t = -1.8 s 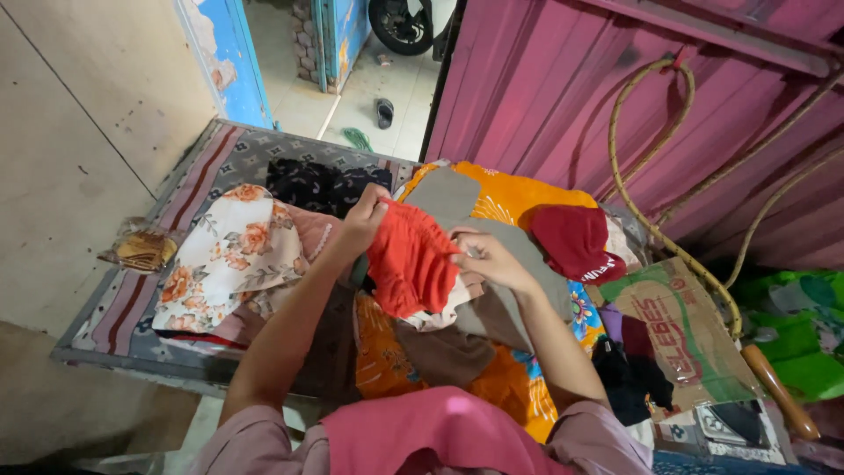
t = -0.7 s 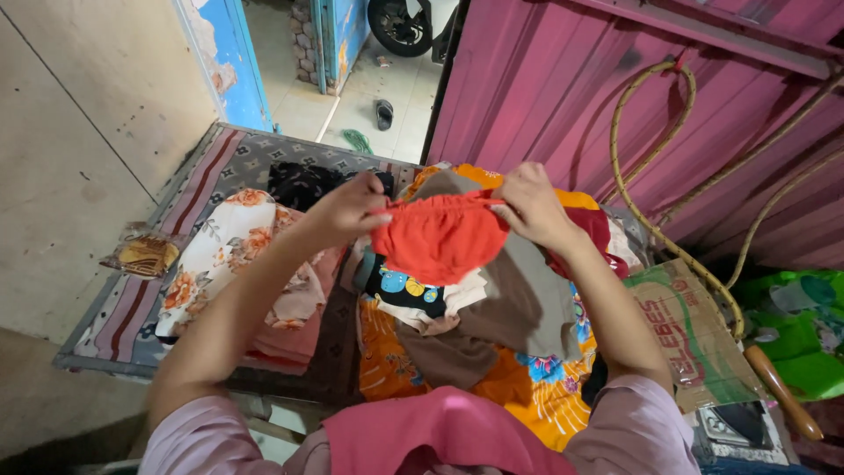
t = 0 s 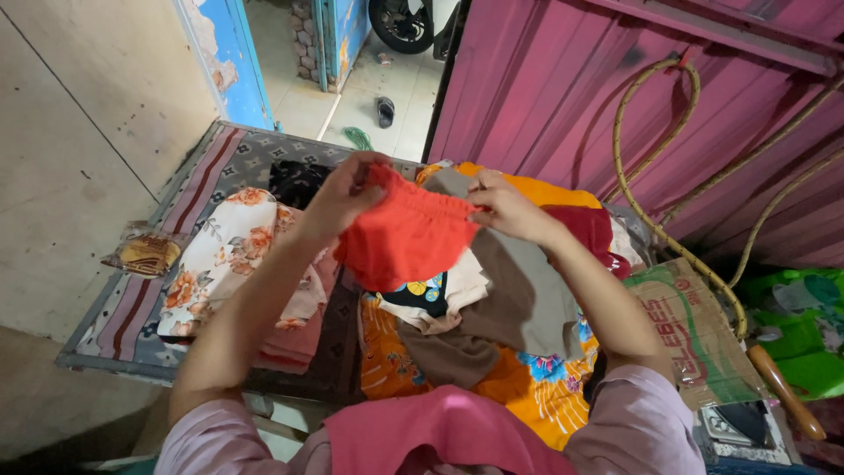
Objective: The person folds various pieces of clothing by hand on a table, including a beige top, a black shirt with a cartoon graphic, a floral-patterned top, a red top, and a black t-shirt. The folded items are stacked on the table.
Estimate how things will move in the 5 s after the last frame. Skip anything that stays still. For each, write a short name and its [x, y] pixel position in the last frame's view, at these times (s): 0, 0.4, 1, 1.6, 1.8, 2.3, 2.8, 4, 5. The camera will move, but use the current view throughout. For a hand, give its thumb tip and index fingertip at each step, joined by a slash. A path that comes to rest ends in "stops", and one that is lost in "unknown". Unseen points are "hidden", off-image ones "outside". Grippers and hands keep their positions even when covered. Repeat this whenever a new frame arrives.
small red-orange garment: [405, 235] [436, 241] [433, 267] [433, 272] [445, 284] [433, 260] [311, 251] [304, 258] [309, 250]
left hand: [383, 195]/[388, 166] [452, 282]/[467, 264] [414, 245]/[416, 235] [430, 260]/[424, 252] [440, 277]/[431, 260] [414, 298]/[422, 275] [292, 253]/[275, 226] [317, 302]/[308, 270] [329, 303]/[315, 272]
right hand: [470, 217]/[468, 203] [452, 201]/[444, 198] [473, 263]/[434, 236] [461, 282]/[466, 269] [466, 283]/[477, 273] [448, 243]/[438, 224] [329, 215]/[316, 199] [297, 228]/[287, 207] [440, 263]/[451, 263]

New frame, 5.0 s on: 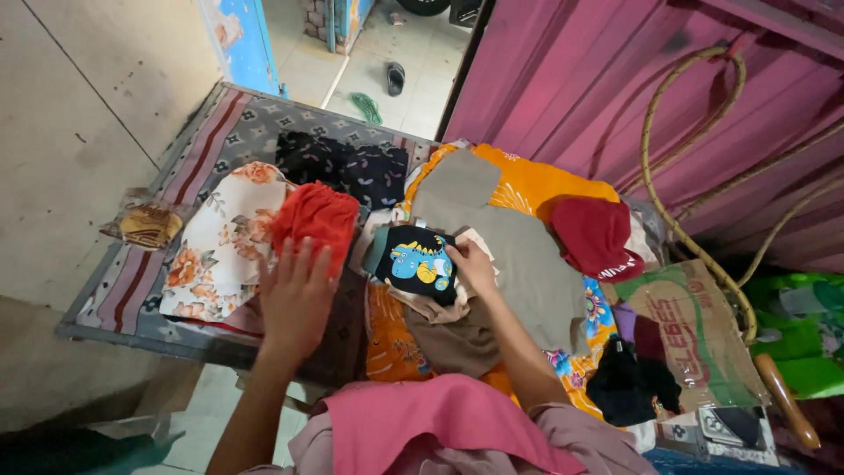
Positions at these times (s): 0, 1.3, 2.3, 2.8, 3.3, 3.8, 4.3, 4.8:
black garment with cartoon and HAPPY print: [414, 261] [414, 261] [414, 261] [415, 256] [419, 256] [378, 292] [266, 291] [281, 283]
left hand: [335, 283]/[322, 250] [318, 289]/[311, 264] [337, 282]/[327, 257] [399, 308]/[402, 294] [385, 256]/[417, 260] [362, 289]/[366, 274] [266, 296]/[244, 285] [286, 308]/[270, 293]
right hand: [448, 246]/[459, 246] [322, 184]/[319, 190] [324, 184]/[330, 187] [414, 232]/[420, 225] [424, 257]/[419, 242] [448, 290]/[431, 271] [347, 258]/[330, 247] [349, 251]/[335, 243]

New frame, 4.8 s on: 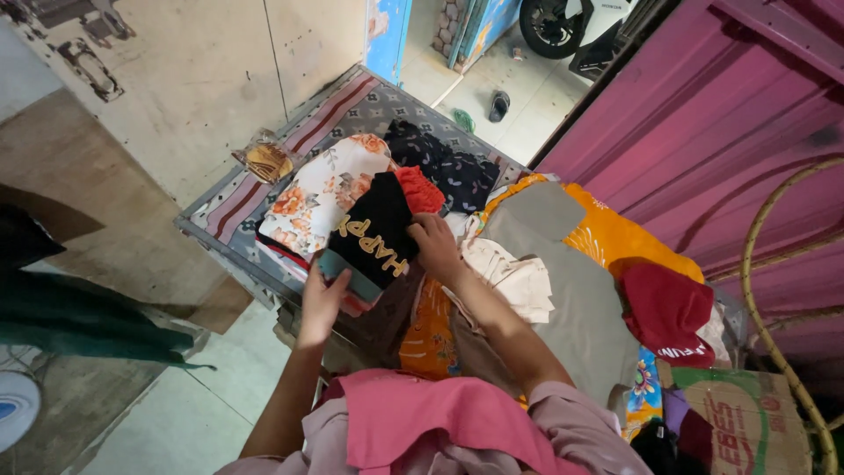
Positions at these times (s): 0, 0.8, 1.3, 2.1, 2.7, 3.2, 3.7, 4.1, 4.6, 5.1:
black garment with cartoon and HAPPY print: [372, 237] [375, 230] [426, 224] stops
beige top: [506, 280] [506, 280] [506, 280] [553, 291] [570, 274] [576, 239] [550, 275] [552, 259] [584, 263] [571, 243]
left hand: [347, 270]/[337, 253] [377, 272]/[363, 233] [378, 269]/[364, 231] [528, 279]/[530, 264] [488, 279]/[493, 266] [496, 238]/[489, 223] [513, 245]/[511, 241] [517, 231]/[521, 220] [510, 246]/[511, 240] [495, 219]/[497, 224]
right hand: [419, 241]/[411, 228] [361, 224]/[356, 191] [412, 233]/[419, 202] [540, 289]/[547, 260] [588, 251]/[585, 247] [600, 246]/[602, 238] [518, 272]/[514, 245] [520, 259]/[531, 230] [550, 245]/[539, 236] [556, 240]/[547, 240]

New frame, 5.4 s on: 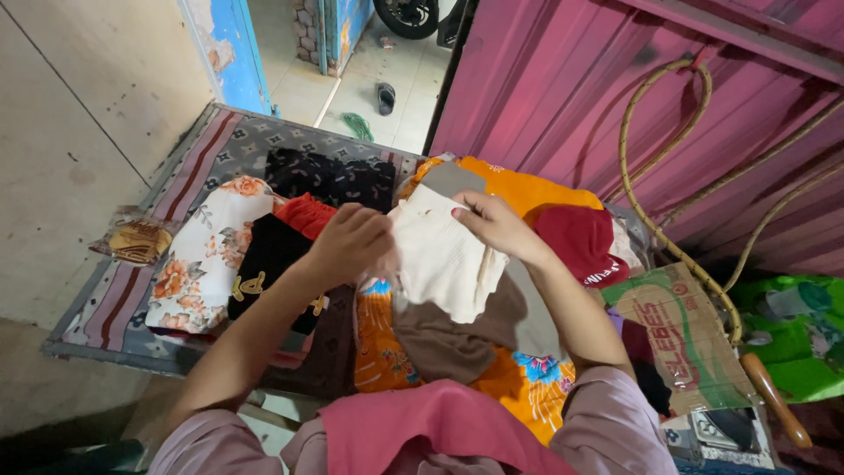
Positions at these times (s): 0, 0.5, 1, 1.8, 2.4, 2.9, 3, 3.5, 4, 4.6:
beige top: [439, 253] [424, 249] [410, 238] [383, 243] [279, 261] [254, 255] [257, 258] [259, 252] [252, 253] [242, 252]
left hand: [388, 243]/[384, 241] [418, 210]/[416, 199] [381, 200]/[373, 188] [340, 222]/[336, 206] [207, 284]/[192, 251] [182, 290]/[172, 271] [187, 291]/[178, 273] [192, 271]/[204, 267] [190, 224]/[203, 210] [201, 208]/[198, 193]
right hand: [455, 211]/[451, 215] [444, 222]/[442, 210] [476, 226]/[479, 225] [441, 203]/[432, 200] [242, 171]/[231, 161] [212, 197]/[203, 189] [220, 204]/[211, 195] [221, 199]/[210, 193] [215, 196]/[203, 190] [296, 233]/[294, 210]

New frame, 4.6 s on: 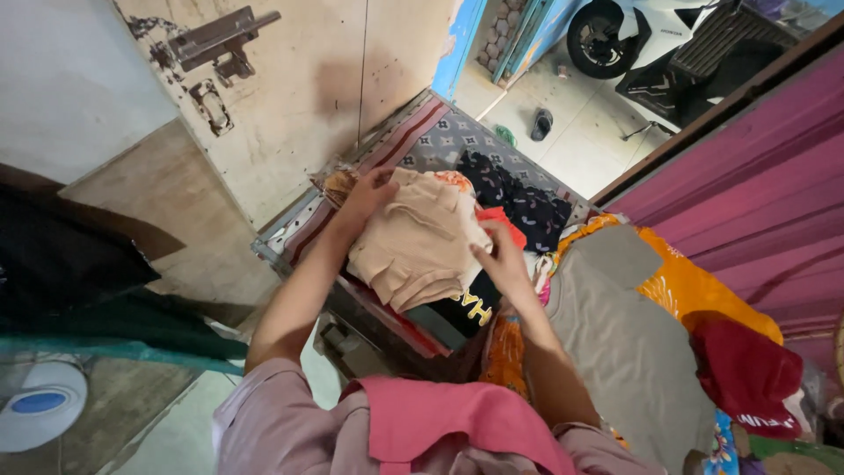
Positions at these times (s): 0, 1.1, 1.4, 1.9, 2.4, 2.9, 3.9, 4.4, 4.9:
left hand: [398, 185]/[398, 171] [366, 224]/[373, 227] [345, 213]/[370, 223] [349, 267]/[348, 253] [374, 290]/[379, 271] [388, 300]/[397, 276] [375, 236]/[369, 250] [377, 219]/[366, 216] [418, 185]/[419, 171]
right hand: [472, 247]/[481, 226] [405, 298]/[391, 272] [405, 297]/[390, 269] [417, 295]/[400, 269] [429, 289]/[416, 267] [433, 285]/[418, 262] [419, 291]/[402, 254] [404, 296]/[398, 255] [485, 254]/[507, 239]

